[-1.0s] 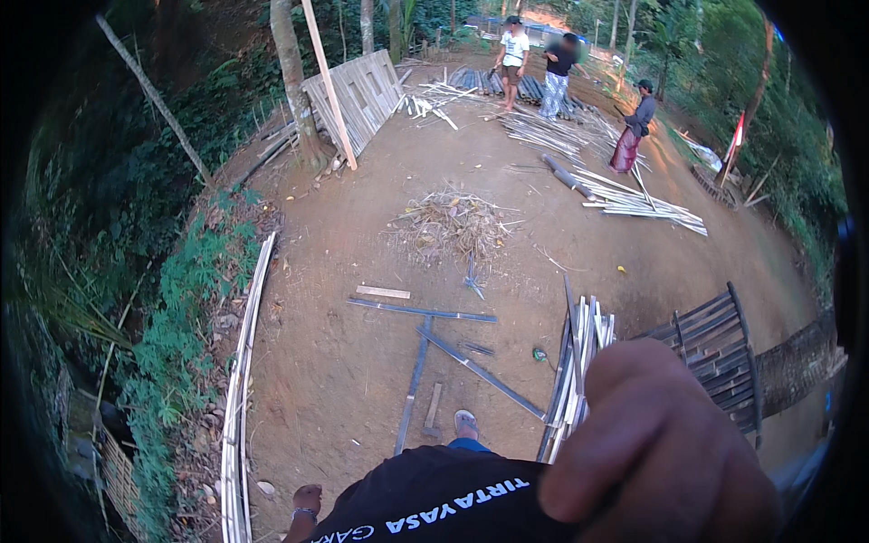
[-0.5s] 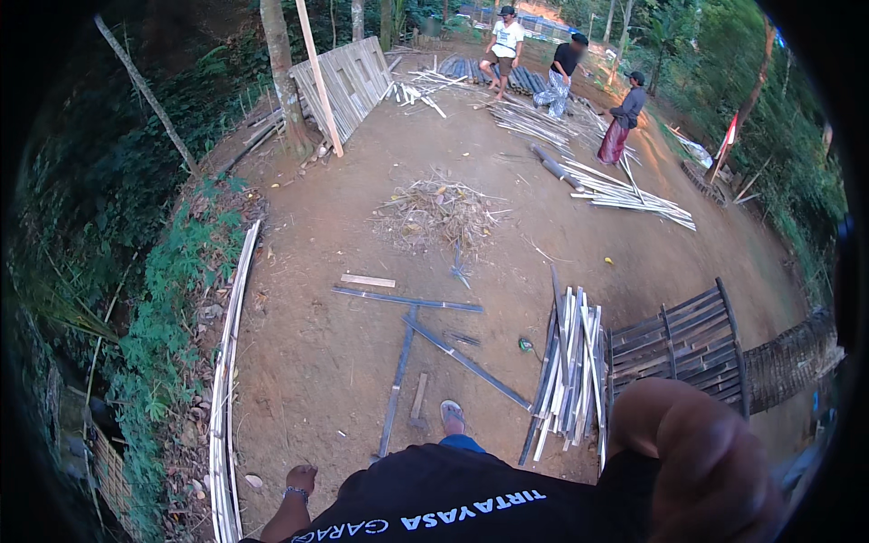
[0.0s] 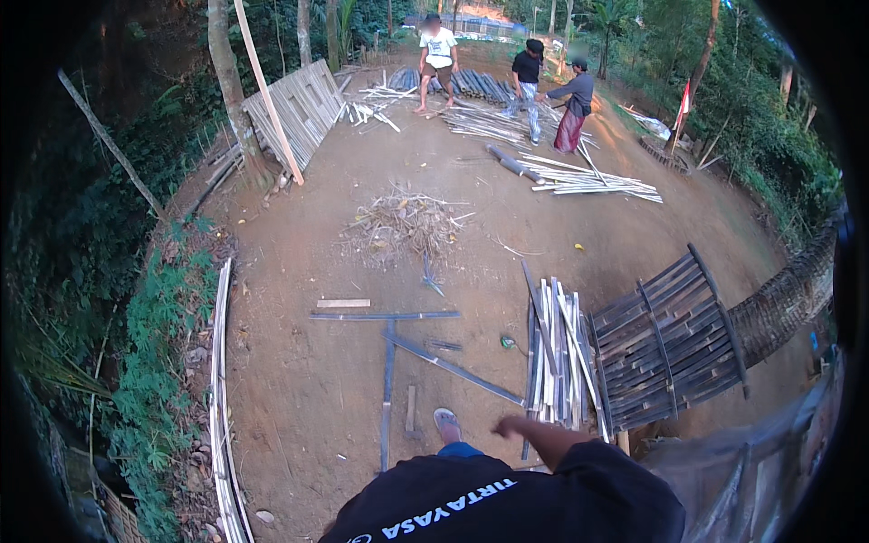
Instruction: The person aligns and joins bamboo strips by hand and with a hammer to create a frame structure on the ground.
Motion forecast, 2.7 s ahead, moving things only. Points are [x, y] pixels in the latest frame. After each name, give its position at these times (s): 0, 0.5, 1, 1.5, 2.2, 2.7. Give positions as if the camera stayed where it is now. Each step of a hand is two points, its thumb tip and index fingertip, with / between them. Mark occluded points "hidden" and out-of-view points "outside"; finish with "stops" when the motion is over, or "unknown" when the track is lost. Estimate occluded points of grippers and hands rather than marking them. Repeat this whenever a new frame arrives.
left hand: [344, 501]/[342, 509] [338, 483]/[338, 492] [339, 478]/[339, 488] [338, 476]/[338, 485] [329, 502]/[329, 511] [317, 497]/[318, 506]
right hand: [493, 435]/[490, 431] [455, 473]/[450, 470] [474, 467]/[465, 463] [420, 428]/[419, 418] [428, 455]/[423, 439] [425, 440]/[419, 427]

